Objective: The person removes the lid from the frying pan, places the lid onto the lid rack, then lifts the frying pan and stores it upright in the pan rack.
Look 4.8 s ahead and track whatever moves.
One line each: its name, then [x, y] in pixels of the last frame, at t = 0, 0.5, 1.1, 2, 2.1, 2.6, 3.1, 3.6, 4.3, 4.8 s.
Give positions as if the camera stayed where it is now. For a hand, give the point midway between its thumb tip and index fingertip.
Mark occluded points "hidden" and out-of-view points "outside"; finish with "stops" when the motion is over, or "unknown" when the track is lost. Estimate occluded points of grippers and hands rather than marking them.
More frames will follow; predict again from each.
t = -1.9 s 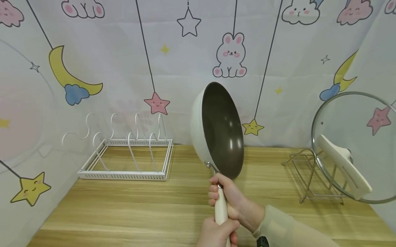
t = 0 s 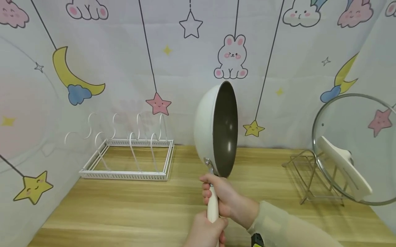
white frying pan: [216, 135] [215, 134] [212, 136] [208, 135] [208, 135] [206, 134] [204, 133] [203, 132] [199, 130] [198, 128]
left hand: [222, 221] [225, 219] [230, 221] [223, 218] [222, 216] [218, 214] [216, 213] [213, 213] [207, 210] [203, 208]
right hand: [198, 180] [199, 178] [197, 179] [189, 174] [188, 174] [185, 174] [183, 174] [181, 175] [176, 175] [173, 175]

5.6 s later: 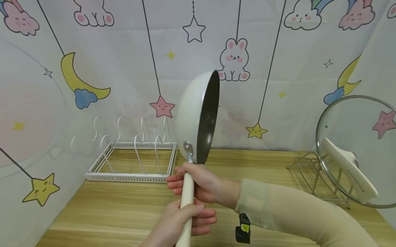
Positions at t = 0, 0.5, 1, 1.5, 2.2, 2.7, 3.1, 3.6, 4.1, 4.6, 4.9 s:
white frying pan: [197, 124] [194, 121] [191, 118] [189, 114] [183, 113] [181, 112] [179, 111] [176, 109] stops
left hand: [201, 202] [197, 199] [195, 197] [192, 197] [188, 196] [186, 196] [183, 195] [181, 194] [176, 193] stops
right hand: [173, 171] [167, 169] [166, 167] [164, 164] [159, 164] [156, 165] [154, 164] [153, 162] [148, 162] stops

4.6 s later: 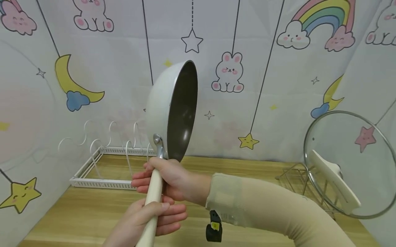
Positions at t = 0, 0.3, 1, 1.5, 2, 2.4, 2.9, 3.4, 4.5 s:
white frying pan: [171, 117] [171, 115] [170, 107] [165, 101] [159, 97] [153, 93] [150, 92] [145, 92] [133, 93]
left hand: [170, 200] [169, 199] [167, 196] [163, 194] [158, 192] [155, 194] [152, 193] [148, 193] [141, 192]
right hand: [140, 169] [141, 166] [140, 163] [131, 163] [124, 163] [119, 162] [120, 158] [113, 157] [102, 161]

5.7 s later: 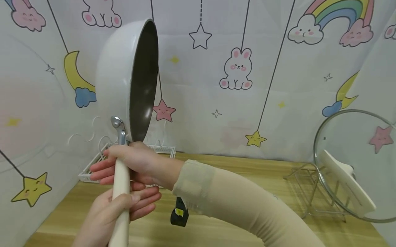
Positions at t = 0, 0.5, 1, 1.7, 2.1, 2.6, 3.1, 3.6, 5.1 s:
white frying pan: [127, 90] [119, 90] [116, 91] [116, 93] [118, 97] [118, 99] [119, 104] [119, 107] [122, 116]
left hand: [140, 187] [135, 186] [132, 184] [131, 181] [130, 184] [131, 186] [132, 187] [131, 189] [132, 193]
right hand: [97, 162] [90, 163] [93, 158] [90, 159] [94, 159] [95, 162] [96, 163] [96, 165] [100, 170]

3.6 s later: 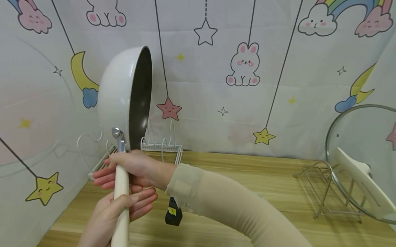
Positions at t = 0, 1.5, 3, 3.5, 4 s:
white frying pan: [124, 107] [128, 116] [130, 123] [131, 125] [131, 128]
left hand: [138, 189] [139, 193] [141, 198] stops
right hand: [103, 165] [107, 171] [109, 175] [109, 177] [110, 179]

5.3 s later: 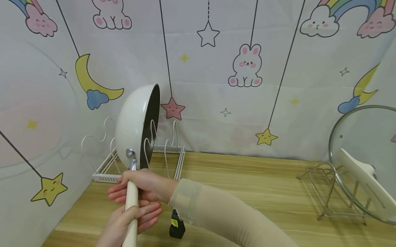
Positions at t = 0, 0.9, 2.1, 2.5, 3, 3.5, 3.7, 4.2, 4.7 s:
right hand: [116, 181] [116, 182] [117, 183] [116, 185] [113, 190] [117, 184] [118, 182] [120, 182] [122, 183]

